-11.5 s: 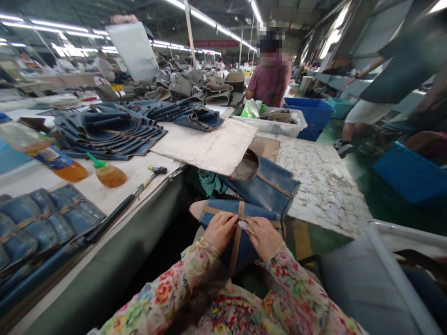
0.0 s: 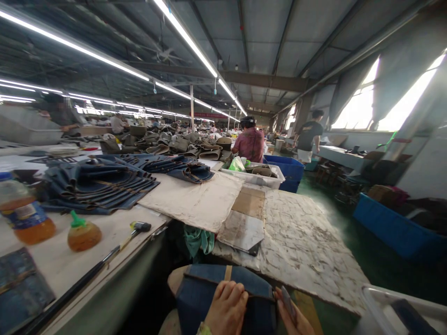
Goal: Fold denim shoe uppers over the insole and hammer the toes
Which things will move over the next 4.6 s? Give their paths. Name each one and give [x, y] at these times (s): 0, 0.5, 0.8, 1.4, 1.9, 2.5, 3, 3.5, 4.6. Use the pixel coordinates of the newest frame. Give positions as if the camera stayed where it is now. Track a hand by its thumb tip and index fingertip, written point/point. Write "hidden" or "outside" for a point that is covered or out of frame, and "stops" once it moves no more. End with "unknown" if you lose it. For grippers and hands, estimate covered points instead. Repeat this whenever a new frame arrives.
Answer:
small metal seam scraper: [287, 301] [297, 301] [288, 294] [269, 303] [245, 295] [235, 295] [236, 298] [238, 299] [238, 295]
left hand: [246, 306]/[248, 295] [270, 320]/[272, 302] [276, 322]/[276, 307] [257, 315]/[265, 308] [231, 299]/[242, 292] [218, 311]/[231, 292] [217, 306]/[230, 291] [221, 302]/[231, 291] [218, 308]/[224, 287]
right hand: [278, 303]/[274, 292] [285, 300]/[278, 292] [289, 302]/[281, 288] [277, 320]/[268, 301] [253, 309]/[242, 295] [245, 308]/[234, 298] [245, 308]/[234, 301] [248, 311]/[237, 302] [245, 302]/[236, 295]

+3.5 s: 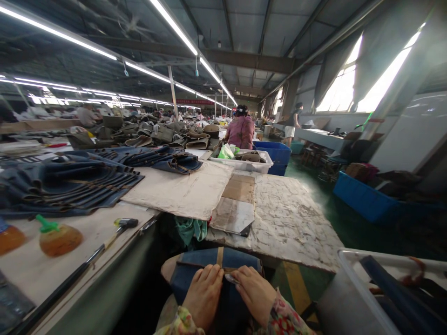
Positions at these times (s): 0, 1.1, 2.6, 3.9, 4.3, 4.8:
small metal seam scraper: [230, 277] [230, 274] [223, 272] [209, 270] [194, 267] [176, 264]
left hand: [214, 282]/[223, 271] [212, 288]/[216, 269] [216, 284]/[220, 277] [200, 287]/[206, 271] [186, 281]/[190, 267] [174, 279]/[175, 267]
right hand: [240, 286]/[229, 280] [236, 279]/[228, 274] [227, 278]/[223, 271] [214, 277]/[208, 272] [197, 273]/[191, 270] [179, 271]/[176, 268]

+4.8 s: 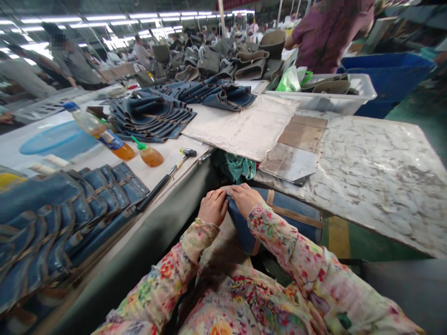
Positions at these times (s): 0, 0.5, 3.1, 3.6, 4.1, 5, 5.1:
small black-handled hammer: [171, 172] [173, 173] [225, 220] [221, 212] [247, 221] [269, 227] [272, 227]
small metal seam scraper: [229, 191] [267, 206] [289, 220] [290, 225] [292, 234] [300, 241] [298, 240]
left hand: [228, 201]/[228, 193] [182, 179]/[179, 173] [220, 233]/[216, 240] [213, 230]/[213, 235] [238, 237]/[236, 242] unknown
right hand: [232, 197]/[229, 194] [272, 213]/[263, 207] [295, 230]/[288, 217] [293, 234]/[288, 219] [304, 247]/[295, 229] [309, 250]/[300, 233] [309, 250]/[300, 233]

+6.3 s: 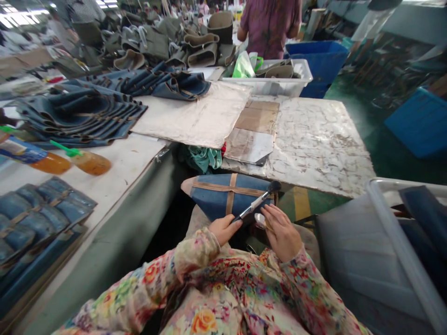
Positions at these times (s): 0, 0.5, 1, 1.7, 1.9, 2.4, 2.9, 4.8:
small black-handled hammer: [249, 209] [152, 176] [112, 175] [112, 179] stops
small metal seam scraper: [261, 220] [262, 202] [255, 199] [241, 200] [241, 200] [240, 199] [274, 202] hidden
left hand: [242, 219]/[235, 230] [151, 192]/[147, 189] [117, 181]/[108, 183] [199, 199]/[202, 189] [208, 191]/[210, 185] [208, 189]/[210, 187] [187, 192]/[188, 186] [169, 164]/[171, 156]
right hand: [267, 222]/[259, 208] [267, 207]/[262, 196] [262, 202]/[260, 196] [247, 203]/[243, 194] [248, 202]/[244, 192] [247, 199]/[243, 196] [273, 208]/[271, 199] unknown

